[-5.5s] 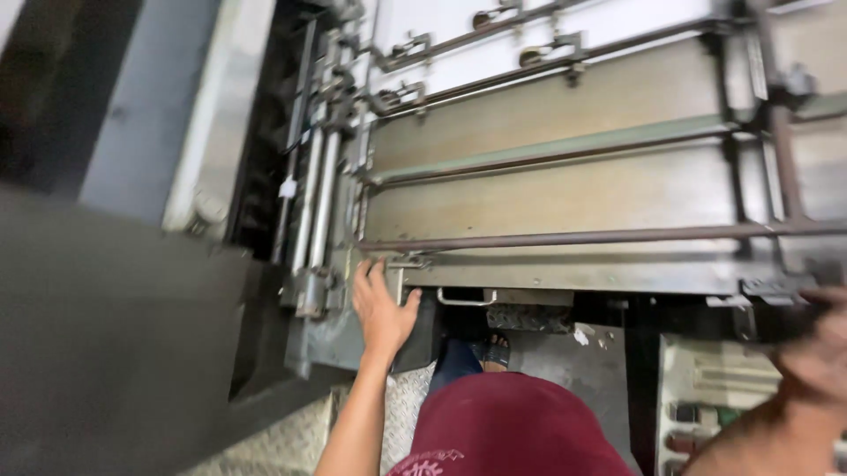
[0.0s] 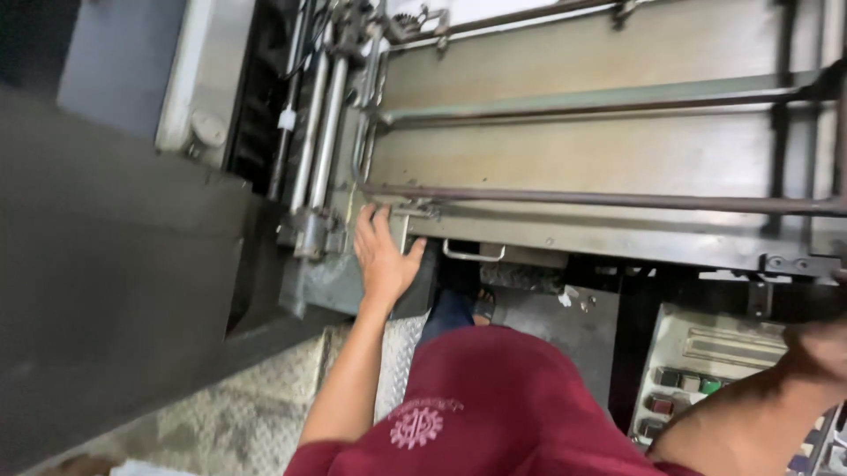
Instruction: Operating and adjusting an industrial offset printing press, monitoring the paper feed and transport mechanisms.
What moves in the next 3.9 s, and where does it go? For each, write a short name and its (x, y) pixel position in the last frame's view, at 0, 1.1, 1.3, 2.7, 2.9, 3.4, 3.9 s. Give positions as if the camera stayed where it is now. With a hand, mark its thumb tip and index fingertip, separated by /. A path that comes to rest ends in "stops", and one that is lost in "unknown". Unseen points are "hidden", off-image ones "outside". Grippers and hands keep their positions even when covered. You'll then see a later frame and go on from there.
left hand: (426, 245)/(389, 207) (450, 242)/(425, 202) (447, 241)/(425, 200) (420, 246)/(388, 205) (418, 249)/(386, 210) (418, 255)/(386, 215) (421, 255)/(388, 216)
right hand: (813, 368)/(791, 353) outside outside outside outside outside outside

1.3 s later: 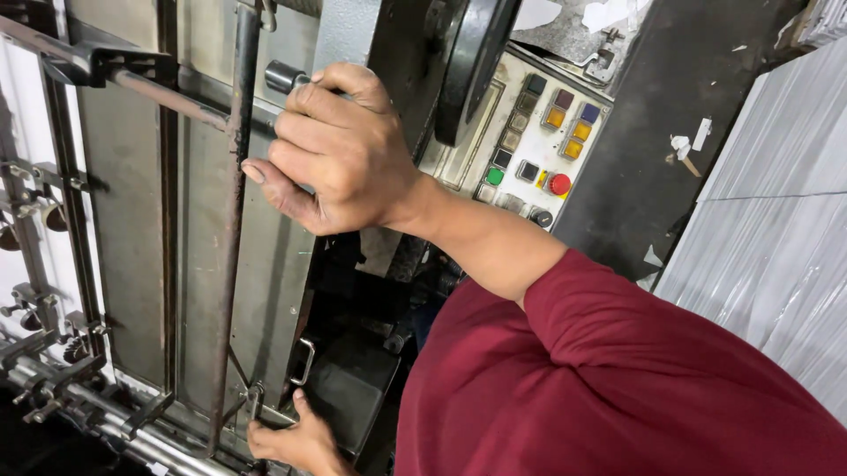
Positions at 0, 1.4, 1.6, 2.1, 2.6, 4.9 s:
left hand: (299, 393)/(251, 424) (293, 441)/outside (294, 446)/outside (299, 449)/outside (300, 444)/outside (299, 452)/outside
right hand: (260, 161)/(291, 163) (230, 223)/(262, 213) (225, 224)/(265, 217) (215, 226)/(260, 217) (197, 226)/(247, 216) unknown

